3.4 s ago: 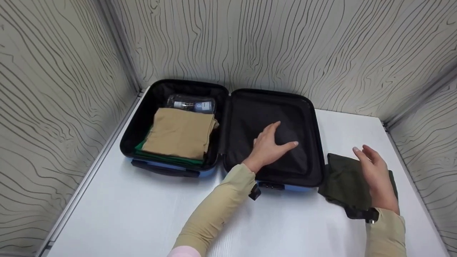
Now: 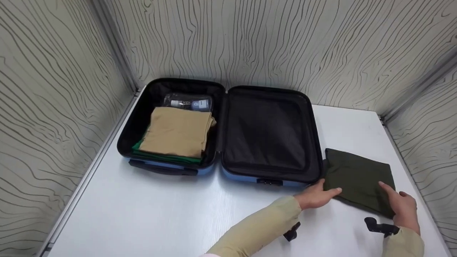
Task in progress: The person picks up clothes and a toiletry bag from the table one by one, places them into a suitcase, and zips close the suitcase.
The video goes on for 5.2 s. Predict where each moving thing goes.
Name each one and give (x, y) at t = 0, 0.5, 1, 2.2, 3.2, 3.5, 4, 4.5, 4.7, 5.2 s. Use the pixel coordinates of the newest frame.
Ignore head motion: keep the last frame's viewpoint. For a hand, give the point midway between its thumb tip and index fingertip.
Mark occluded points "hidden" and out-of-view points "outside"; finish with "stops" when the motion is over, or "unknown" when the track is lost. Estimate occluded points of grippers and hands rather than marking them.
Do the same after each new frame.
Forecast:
folded dark olive garment: (358, 181) (358, 183) (360, 180) (376, 152) (345, 146) (340, 143) (326, 140) (309, 138) (303, 137) (293, 136)
left hand: (337, 191) (336, 194) (335, 193) (346, 169) (321, 141) (312, 138) (298, 133) (283, 130) (278, 129) (267, 126)

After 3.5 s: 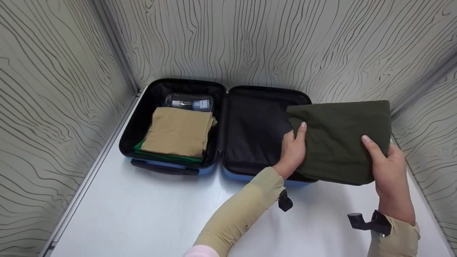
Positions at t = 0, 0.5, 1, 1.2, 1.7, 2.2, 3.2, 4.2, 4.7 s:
folded dark olive garment: (340, 142) (326, 139) (309, 137) (304, 137) (293, 135) (283, 132) (263, 125) (233, 122) (218, 124)
left hand: (312, 137) (299, 132) (283, 129) (278, 129) (267, 125) (258, 123) (232, 106) (204, 109) (192, 111)
right hand: (367, 143) (354, 145) (336, 144) (330, 145) (319, 142) (310, 141) (290, 130) (261, 129) (249, 133)

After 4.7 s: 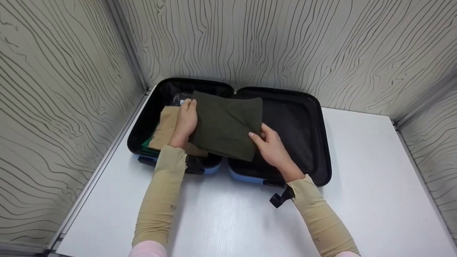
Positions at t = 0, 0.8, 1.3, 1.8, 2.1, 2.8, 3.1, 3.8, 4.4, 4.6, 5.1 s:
folded dark olive garment: (225, 125) (200, 125) (196, 127) (198, 131) (197, 131) (195, 132) stops
left hand: (200, 111) (179, 104) (173, 109) (183, 121) (181, 124) (172, 120) (160, 114) (141, 140) (139, 142) (141, 145) (141, 147)
right hand: (255, 134) (234, 137) (222, 146) (221, 149) (220, 154) (219, 159) (222, 160) (250, 163) (274, 158) (289, 156) (334, 161)

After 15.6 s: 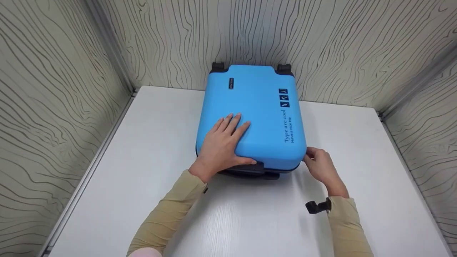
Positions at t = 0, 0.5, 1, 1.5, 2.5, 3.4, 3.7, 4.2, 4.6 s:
blue hard-shell suitcase: (251, 119) (251, 119) (251, 119) (251, 120) (251, 119) (251, 119) (251, 119) (263, 125) (270, 133)
right hand: (306, 158) (308, 161) (306, 170) (303, 180) (282, 186) (240, 184) (234, 182) (250, 193) (264, 206)

